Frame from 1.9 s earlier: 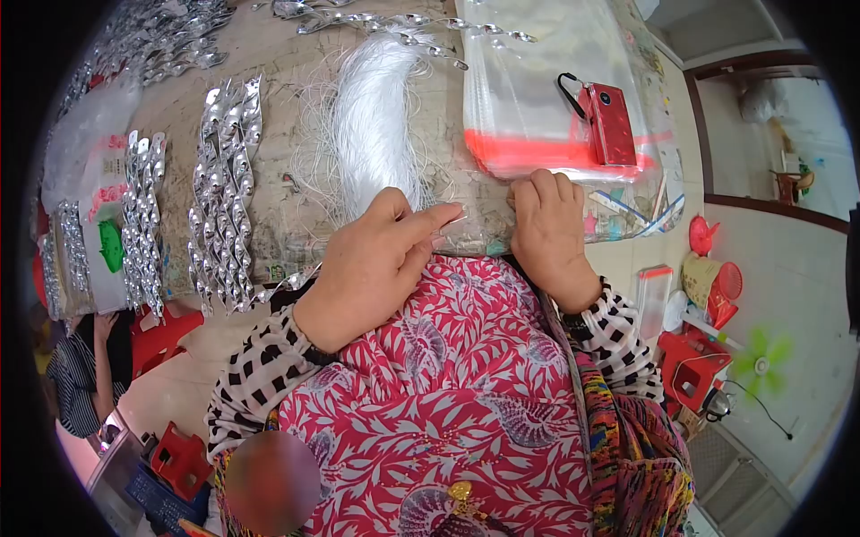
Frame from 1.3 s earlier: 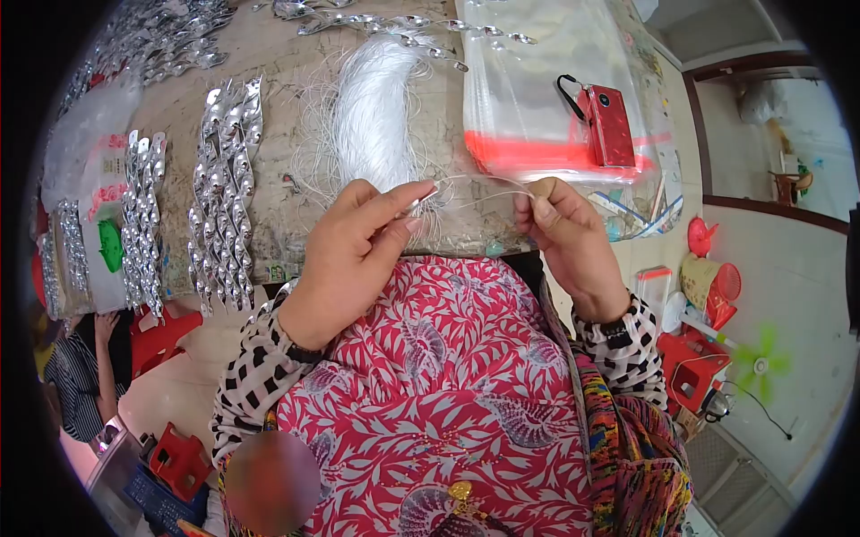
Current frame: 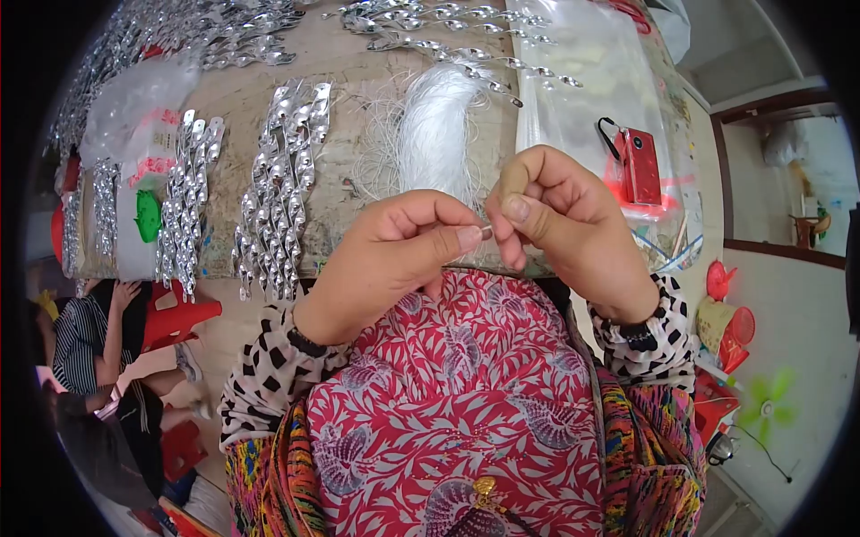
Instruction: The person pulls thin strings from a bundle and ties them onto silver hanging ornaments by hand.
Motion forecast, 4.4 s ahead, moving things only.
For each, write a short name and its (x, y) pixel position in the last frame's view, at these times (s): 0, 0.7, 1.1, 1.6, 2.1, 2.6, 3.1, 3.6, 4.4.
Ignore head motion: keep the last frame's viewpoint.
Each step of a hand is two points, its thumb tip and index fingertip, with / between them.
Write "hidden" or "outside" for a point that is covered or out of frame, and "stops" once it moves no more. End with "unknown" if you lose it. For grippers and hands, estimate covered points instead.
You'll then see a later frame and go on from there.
thin white string: (488, 230) (501, 228) (488, 178) (457, 204) (462, 245) (462, 241) (463, 223) (481, 225) (508, 207)
left hand: (475, 240)/(484, 234) (466, 228)/(468, 228) (453, 202)/(459, 199) (448, 213)/(457, 211) (455, 237)/(460, 238) (455, 247)/(456, 245) (447, 227)/(450, 224) (464, 235)/(470, 234) (439, 258)/(447, 254)
right hand: (503, 202)/(505, 203) (526, 240)/(526, 241) (503, 201)/(496, 199) (492, 243)/(471, 224) (476, 236)/(469, 209) (467, 258)/(454, 217) (478, 215)/(480, 168) (505, 206)/(500, 156) (627, 124)/(623, 90)

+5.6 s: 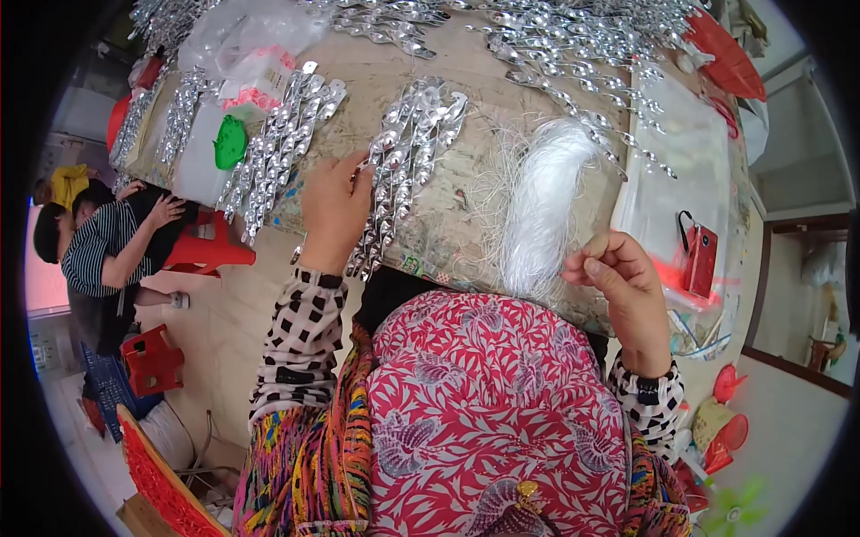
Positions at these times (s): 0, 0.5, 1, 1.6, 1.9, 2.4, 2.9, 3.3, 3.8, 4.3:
twisted silver ornament: (365, 181) (364, 186) (339, 191) stops
thin white string: hidden hidden hidden (550, 257) (493, 236) (475, 240) (469, 233) (476, 242) (465, 261) (453, 276)
left hand: (371, 170)/(366, 156) (379, 179)/(371, 161) (462, 227)/(459, 212) (462, 213)/(459, 220) (481, 235)/(480, 234) (461, 212)/(461, 205) (437, 207)/(427, 181) (443, 225)/(441, 213) (448, 266)/(448, 261) (434, 289)/(435, 280)
right hand: (590, 262)/(586, 254) (607, 258)/(603, 252) (608, 264)/(604, 256) (585, 252)/(580, 242) (514, 238)/(506, 197) (480, 257)/(472, 243) (496, 258)/(493, 257) (507, 263)/(506, 260) (524, 258)/(524, 216) (452, 289)/(450, 262)

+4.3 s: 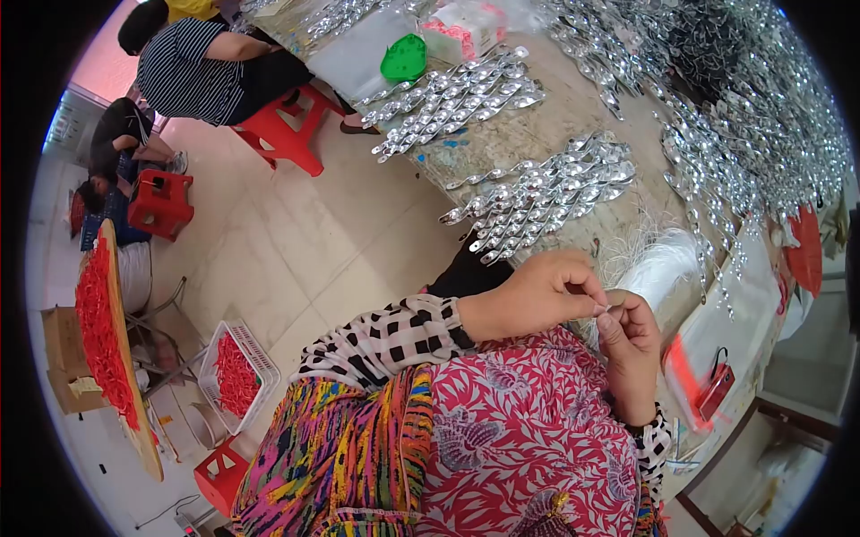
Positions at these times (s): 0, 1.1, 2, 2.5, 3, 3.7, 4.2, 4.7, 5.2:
thin white string: (610, 309) (610, 333) (658, 301) (686, 319) (678, 316) stops
twisted silver ornament: hidden (488, 86) (620, 304) (644, 295) (651, 289) stops
left hand: (595, 311)/(597, 304) (492, 117)/(481, 108) (593, 303)/(598, 301) (658, 286)/(659, 288) (662, 284)/(665, 281) (656, 301)/(666, 284) (652, 306)/(663, 283) unknown
right hand: (602, 318)/(605, 297) (615, 341)/(613, 342) (662, 308)/(660, 306) (694, 329)/(691, 326) (684, 325)/(682, 321) stops

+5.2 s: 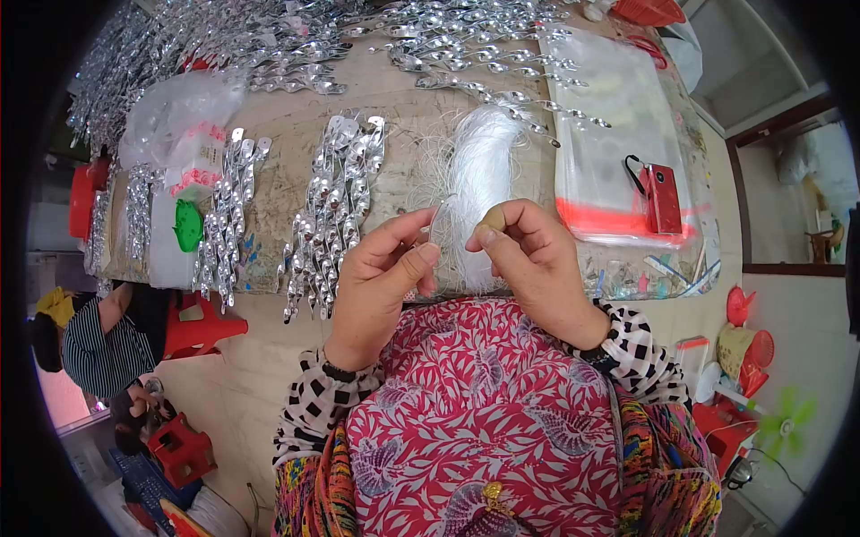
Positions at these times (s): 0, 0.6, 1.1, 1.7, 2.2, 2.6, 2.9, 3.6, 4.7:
thin white string: (468, 236) (467, 238) (466, 233) (439, 219) (430, 223) (440, 204) (496, 215) (589, 265) (593, 281)
twisted silver ornament: (421, 235) (429, 244) (434, 259) (412, 253) (391, 258) (379, 245) hidden hidden hidden
left hand: (431, 252)/(431, 211) (441, 260)/(441, 220) (448, 276)/(457, 231) (420, 272)/(432, 232) (422, 246)/(430, 237) (413, 238)/(416, 228) (451, 238)/(453, 229) (563, 278)/(561, 273) (561, 290)/(559, 283)
right hand: (485, 235)/(482, 235) (481, 239)/(480, 237) (476, 237)/(473, 234) (442, 212)/(444, 209) (433, 210)/(437, 211) (463, 179)/(464, 184) (530, 190)/(534, 193) (620, 257)/(619, 253) (625, 281)/(627, 276)

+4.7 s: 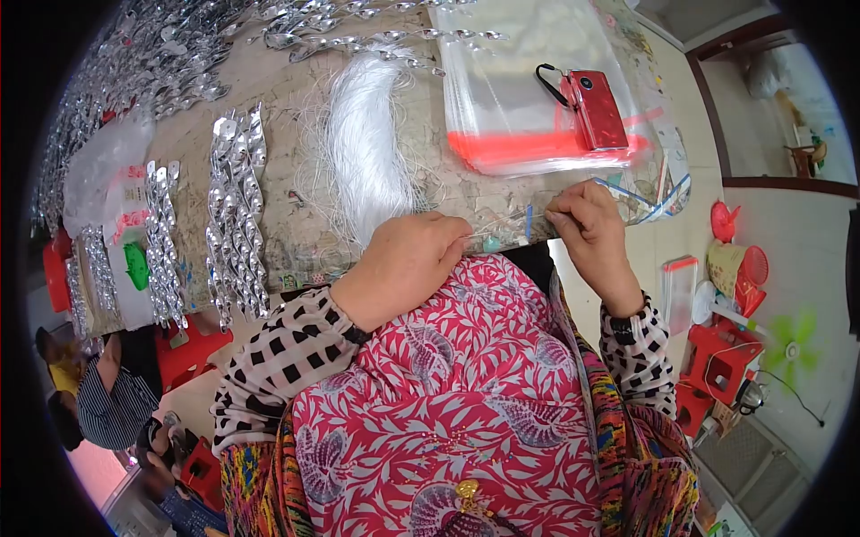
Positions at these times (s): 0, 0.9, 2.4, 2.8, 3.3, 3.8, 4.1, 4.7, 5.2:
thin white string: (509, 224) (500, 208) (306, 223) (333, 228) (338, 236) (314, 207) (316, 215) (331, 250) (334, 264)
left hand: (463, 243)/(464, 234) (451, 233)/(454, 223) (287, 242)/(300, 235) (317, 235)/(324, 231) (312, 243)/(323, 236) (299, 229)/(306, 213) (307, 240)/(316, 228) (324, 250)/(328, 256) (330, 263)/(337, 264)
right hand: (558, 217)/(559, 210) (546, 203)/(552, 198) (327, 149)/(316, 146) (355, 237)/(336, 215) (348, 234)/(341, 257) (330, 245)/(321, 244) (361, 248)/(326, 239) (352, 244)/(331, 217) (336, 278)/(326, 242)

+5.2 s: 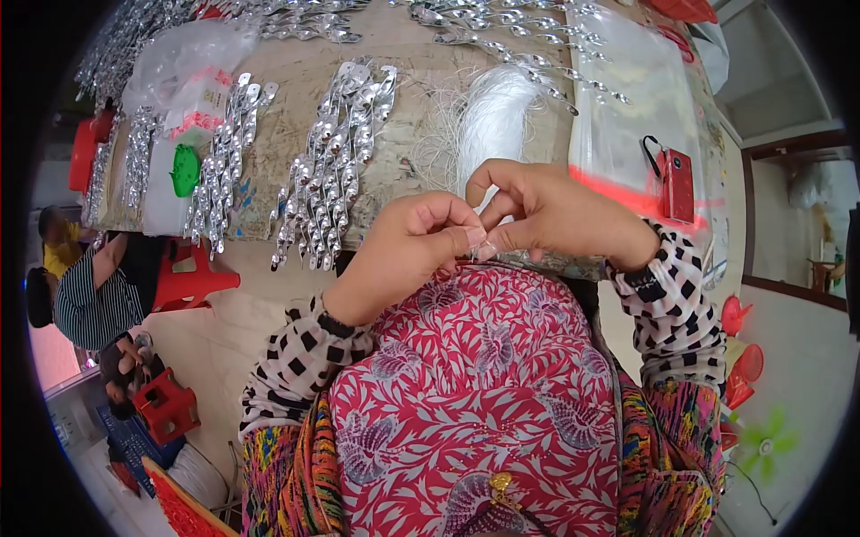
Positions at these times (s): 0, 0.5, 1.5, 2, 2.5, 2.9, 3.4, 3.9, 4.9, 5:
thin white string: (481, 236) (481, 214) (536, 196) (483, 261) hidden hidden hidden hidden hidden hidden
twisted silver ornament: hidden hidden hidden (344, 279) (312, 232) (291, 197) (221, 135) hidden hidden hidden
left hand: (476, 233)/(479, 237) (469, 218)/(470, 217) (465, 232)/(473, 231) (470, 258)/(469, 255) (464, 285)/(473, 273) (304, 207)/(325, 215) (229, 130)/(217, 121) (234, 150)/(220, 129) unknown
right hand: (483, 249)/(479, 214) (490, 214)/(501, 175) (618, 138)/(623, 117) (504, 272)/(493, 257) (551, 226)/(538, 211) (545, 220)/(535, 202) (546, 268)/(539, 247) (530, 272)/(520, 253) unknown

